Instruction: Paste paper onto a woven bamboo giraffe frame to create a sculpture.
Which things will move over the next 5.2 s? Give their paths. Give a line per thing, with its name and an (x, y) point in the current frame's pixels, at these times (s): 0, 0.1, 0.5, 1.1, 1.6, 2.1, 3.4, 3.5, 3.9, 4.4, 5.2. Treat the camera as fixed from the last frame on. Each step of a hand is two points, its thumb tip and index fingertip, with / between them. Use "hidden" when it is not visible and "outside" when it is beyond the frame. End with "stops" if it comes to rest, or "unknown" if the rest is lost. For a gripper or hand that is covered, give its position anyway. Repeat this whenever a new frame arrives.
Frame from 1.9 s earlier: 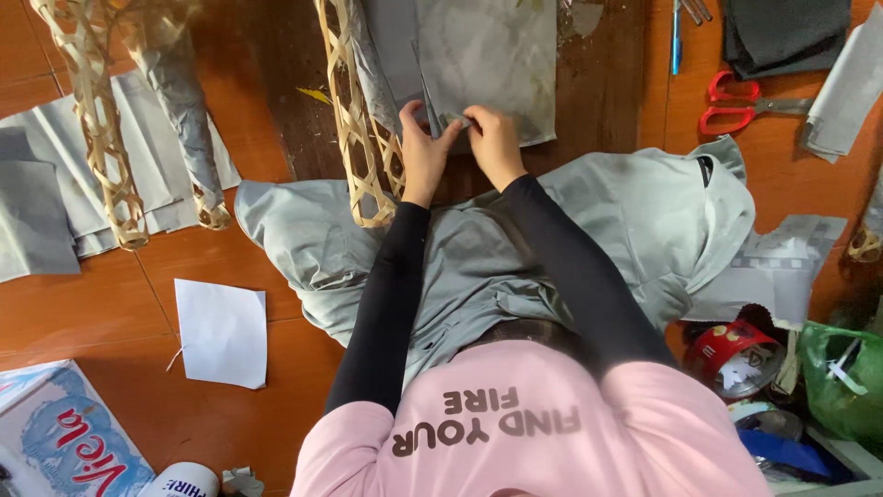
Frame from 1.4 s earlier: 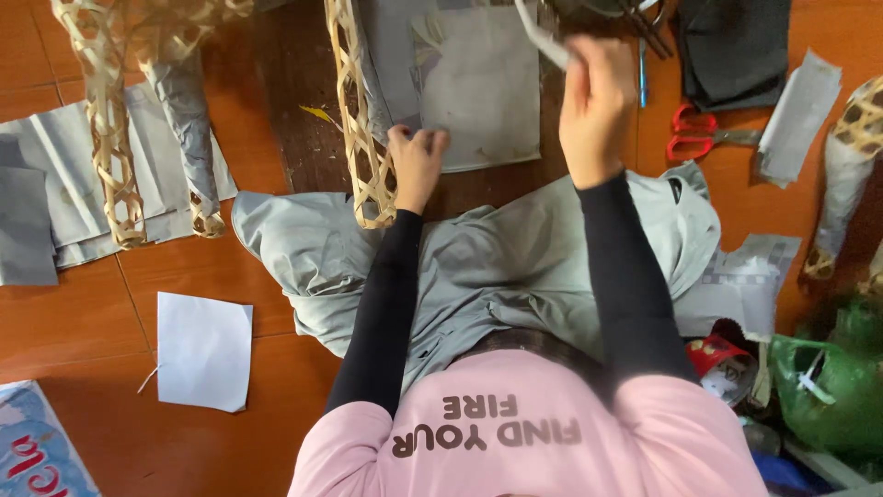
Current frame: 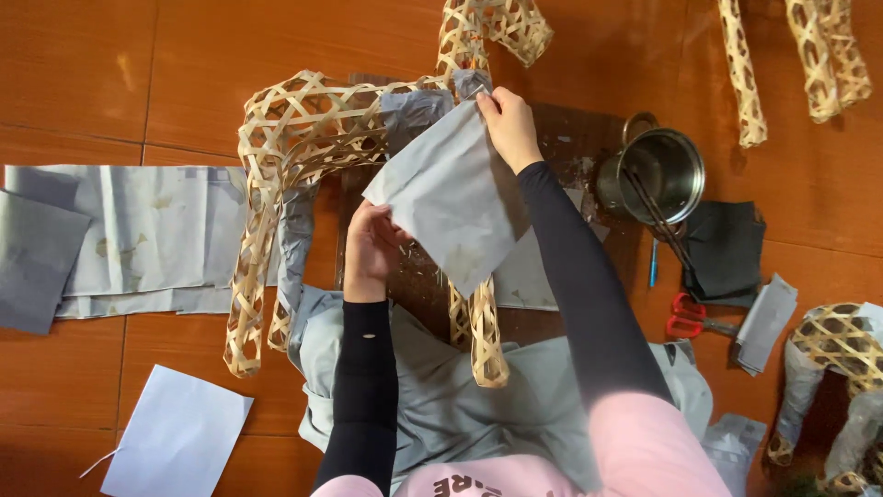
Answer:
woven bamboo giraffe frame: (362, 131) (362, 131) (362, 131) (357, 142) (355, 148) (372, 138) (355, 141) (355, 141) (344, 136) (337, 140) (326, 143)
square grey paper sheet: (450, 193) (448, 194) (440, 206) (431, 205) (431, 218) (449, 201) (450, 174) (450, 174) (440, 153) (439, 174) (439, 183)
wooden glue brush sticks: (660, 221) (660, 221) (660, 221) (660, 221) (660, 221) (660, 221) (660, 221) (660, 221) (631, 171) (624, 216) (550, 223)
left hand: (386, 208)/(393, 193) (381, 206)/(390, 192) (382, 212)/(390, 222) (385, 219)/(362, 211) (456, 136)/(438, 105) (456, 143)/(438, 99) (418, 211)/(434, 207) (408, 206)/(413, 197) (469, 193)/(438, 153) (455, 191)/(445, 177) (447, 181)/(448, 184)
right hand: (480, 93)/(494, 109) (475, 93)/(489, 108) (478, 93)/(488, 97) (435, 157)/(461, 104) (421, 168)/(467, 125) (490, 266)/(435, 273) (523, 216)/(519, 191) (591, 210)/(600, 196) (640, 201)/(640, 198) (625, 246)/(617, 229) (561, 271)/(556, 253)

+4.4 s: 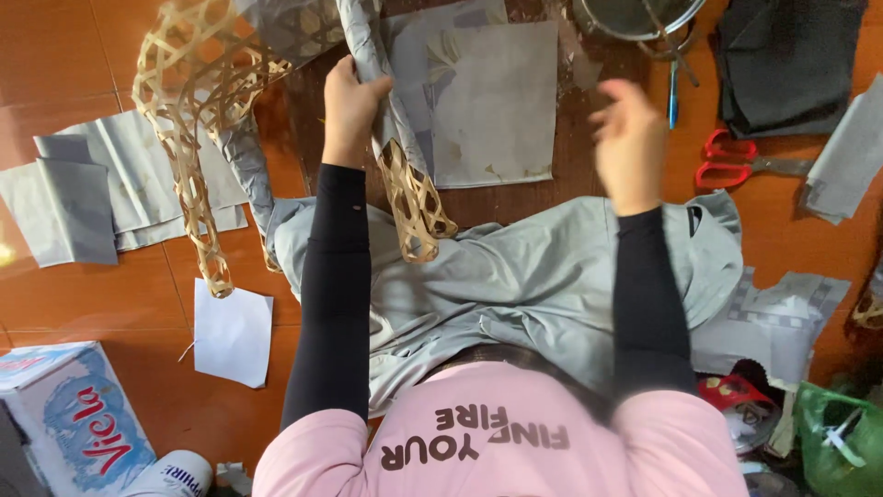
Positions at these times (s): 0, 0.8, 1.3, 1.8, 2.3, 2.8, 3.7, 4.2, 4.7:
woven bamboo giraffe frame: (246, 48) (246, 53) (237, 56) (169, 72) (151, 54) stops
square grey paper sheet: (370, 62) (373, 74) (376, 73) (314, 45) outside stops
wooden glue brush sticks: (596, 69) (485, 103) (543, 92) (547, 92) (642, 29) outside (530, 133) (457, 119) (469, 183)
left hand: (387, 80)/(375, 64) (372, 70)/(381, 73) (368, 132)/(413, 120) (328, 128)/(358, 102) (417, 145)/(421, 141) (450, 162)/(437, 168) (452, 159)/(449, 160) (447, 161)/(456, 147) (447, 158)/(458, 150)
right hand: (609, 111)/(598, 89) (519, 161)/(511, 138) (567, 169)/(563, 149) (566, 166)/(572, 139) (647, 100)/(656, 81) (681, 21)/outside (564, 182)/(554, 147) (496, 180)/(482, 140) (497, 238)/(494, 205)

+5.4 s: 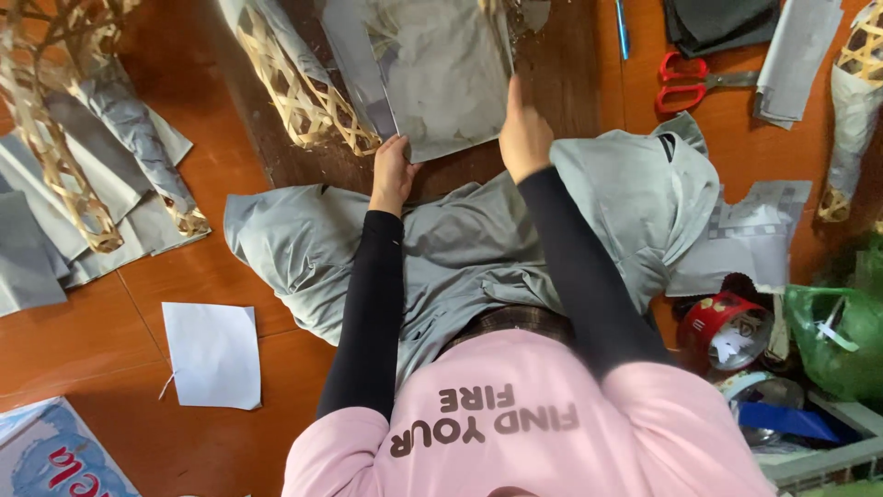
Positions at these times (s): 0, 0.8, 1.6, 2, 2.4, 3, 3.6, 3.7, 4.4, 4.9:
woven bamboo giraffe frame: (90, 41) (90, 41) (90, 41) (90, 41) (90, 41) (102, 95) (256, 0) outside outside outside
square grey paper sheet: (444, 76) (444, 76) (444, 76) (442, 65) (432, 90) (495, 83) (470, 209) (456, 229) (338, 121) (360, 138)
wooden glue brush sticks: (505, 48) (424, 140) outside outside stops
left hand: (403, 136)/(413, 127) (402, 137)/(410, 129) (407, 138)/(416, 132) (418, 129)/(426, 130) (270, 172)/(284, 152) (93, 137)/(112, 133) (363, 98)/(364, 82) (384, 122)/(390, 112) (248, 117)/(210, 93) (248, 64)/(212, 28)
right hand: (514, 118)/(515, 75) (492, 186)/(465, 154) (576, 3)/outside (475, 114)/(458, 81) (497, 106)/(488, 97) (576, 119)/(577, 116) (504, 254)/(476, 251) (474, 253)/(449, 256) (247, 36)/(208, 3) (262, 78)/(229, 44)

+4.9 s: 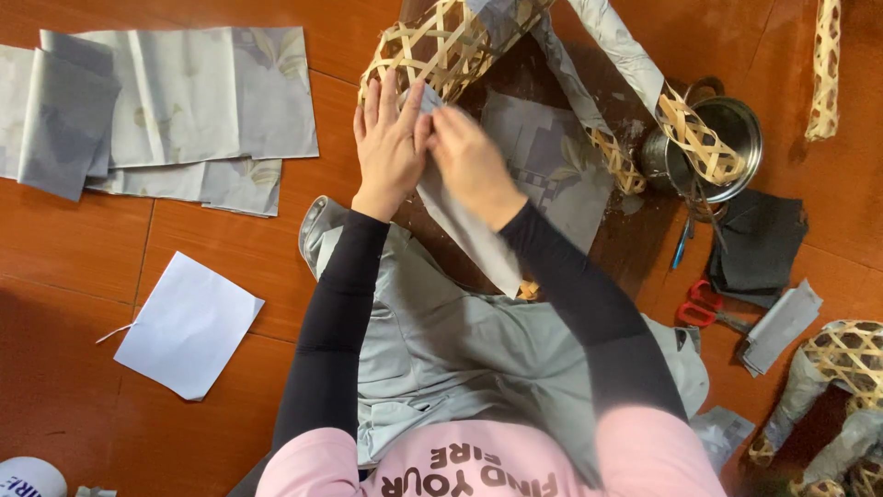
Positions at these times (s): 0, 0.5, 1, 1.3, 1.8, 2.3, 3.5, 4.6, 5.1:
woven bamboo giraffe frame: (462, 39) (467, 59) (461, 65) (449, 99) (454, 117) (463, 106) (457, 99) (466, 85) (410, 65)
square grey paper sheet: (462, 214) (447, 204) (433, 186) (438, 181) (455, 182) (464, 185) (461, 187) (478, 175) (437, 67)
left hand: (426, 117)/(418, 79) (402, 158)/(386, 138) (443, 165)/(409, 143) (462, 146)/(407, 134) (468, 164)/(406, 139) (478, 162)/(472, 154) (449, 152)/(469, 158) (463, 210)/(469, 194) (436, 136)/(426, 102)
right hand: (433, 134)/(434, 101) (429, 154)/(444, 118) (432, 142)/(420, 145) (443, 180)/(436, 168) (472, 277)/(489, 229) (501, 200)/(482, 192) (475, 164)/(473, 163) (703, 231)/(745, 227) (600, 201)/(627, 172)

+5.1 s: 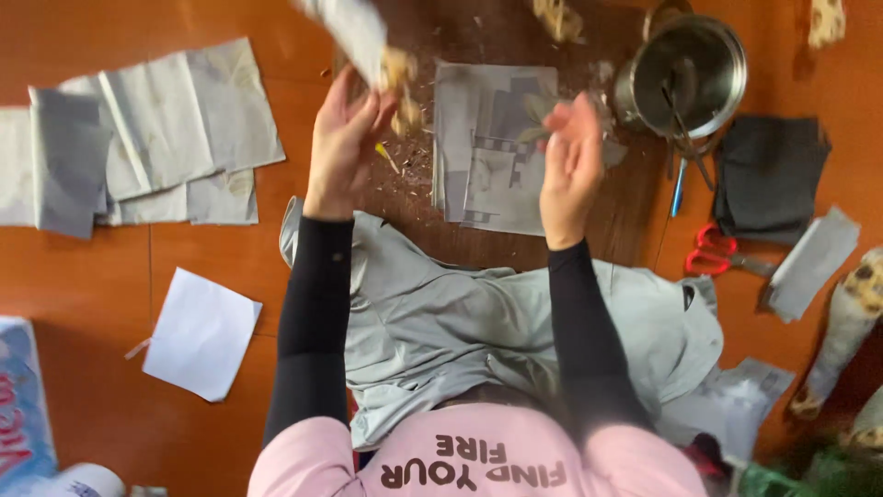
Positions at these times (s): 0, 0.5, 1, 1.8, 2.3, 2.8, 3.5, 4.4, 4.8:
woven bamboo giraffe frame: (362, 28) outside stops
square grey paper sheet: (352, 28) hidden hidden hidden outside stops
long grey patterned paper sheet: (163, 121) (142, 108) (148, 106) (503, 138) (521, 139) (515, 134) stops
wooden glue brush sticks: (687, 135) (687, 135) (687, 135) (687, 135) (752, 98) (747, 75) (683, 139) (654, 233) (602, 156)
left hand: (375, 100)/(366, 66) (275, 98)/(251, 99) (254, 91)/(255, 93) (454, 147)/(451, 129) (422, 145)/(388, 130) (410, 130)/(399, 138) (419, 126)/(407, 125) (399, 149)/(391, 133) (403, 150)/(395, 135)
right hand: (559, 138)/(583, 101) (566, 194)/(582, 170) (528, 188)/(532, 167) (619, 165)/(643, 144) (789, 116)/(767, 129) (733, 122)/(761, 97) (675, 197)/(658, 193) (651, 283)/(658, 249) (605, 220)/(619, 187)

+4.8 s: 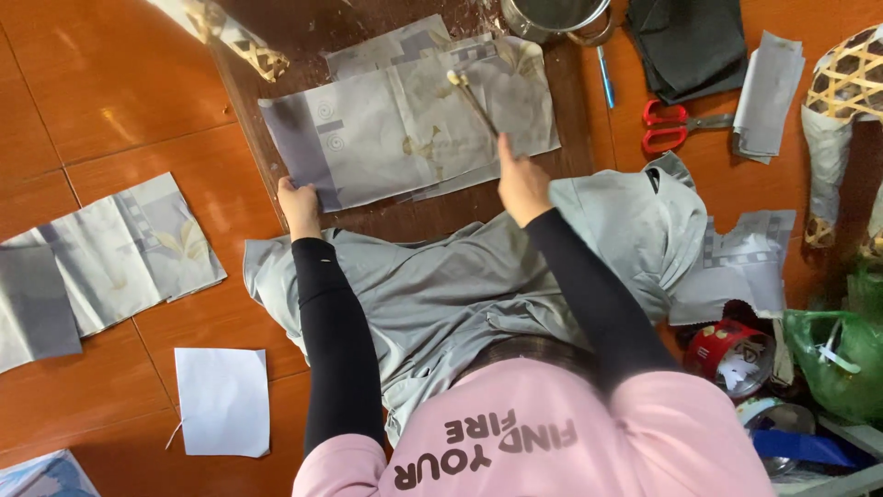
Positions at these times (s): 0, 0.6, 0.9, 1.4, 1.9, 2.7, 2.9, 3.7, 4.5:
wooden glue brush sticks: (477, 108) (375, 134) (463, 128) (600, 37) (590, 28) (585, 15) (584, 12) (543, 49) (318, 181)
left hand: (311, 183)/(298, 174) (310, 182)/(304, 172) (308, 183)/(303, 174) (306, 182)/(299, 173) (308, 174)/(301, 168) (310, 175)/(305, 168) (310, 173)/(304, 167) (314, 171)/(303, 168) (310, 178)/(316, 178)
right hand: (517, 165)/(515, 128) (425, 173)/(410, 142) (493, 175)/(493, 159) (608, 42)/(608, 50) (599, 58)/(596, 49) (584, 39)/(591, 35) (627, 10)/(613, 22) (567, 103)/(550, 98) (381, 212)/(354, 188)

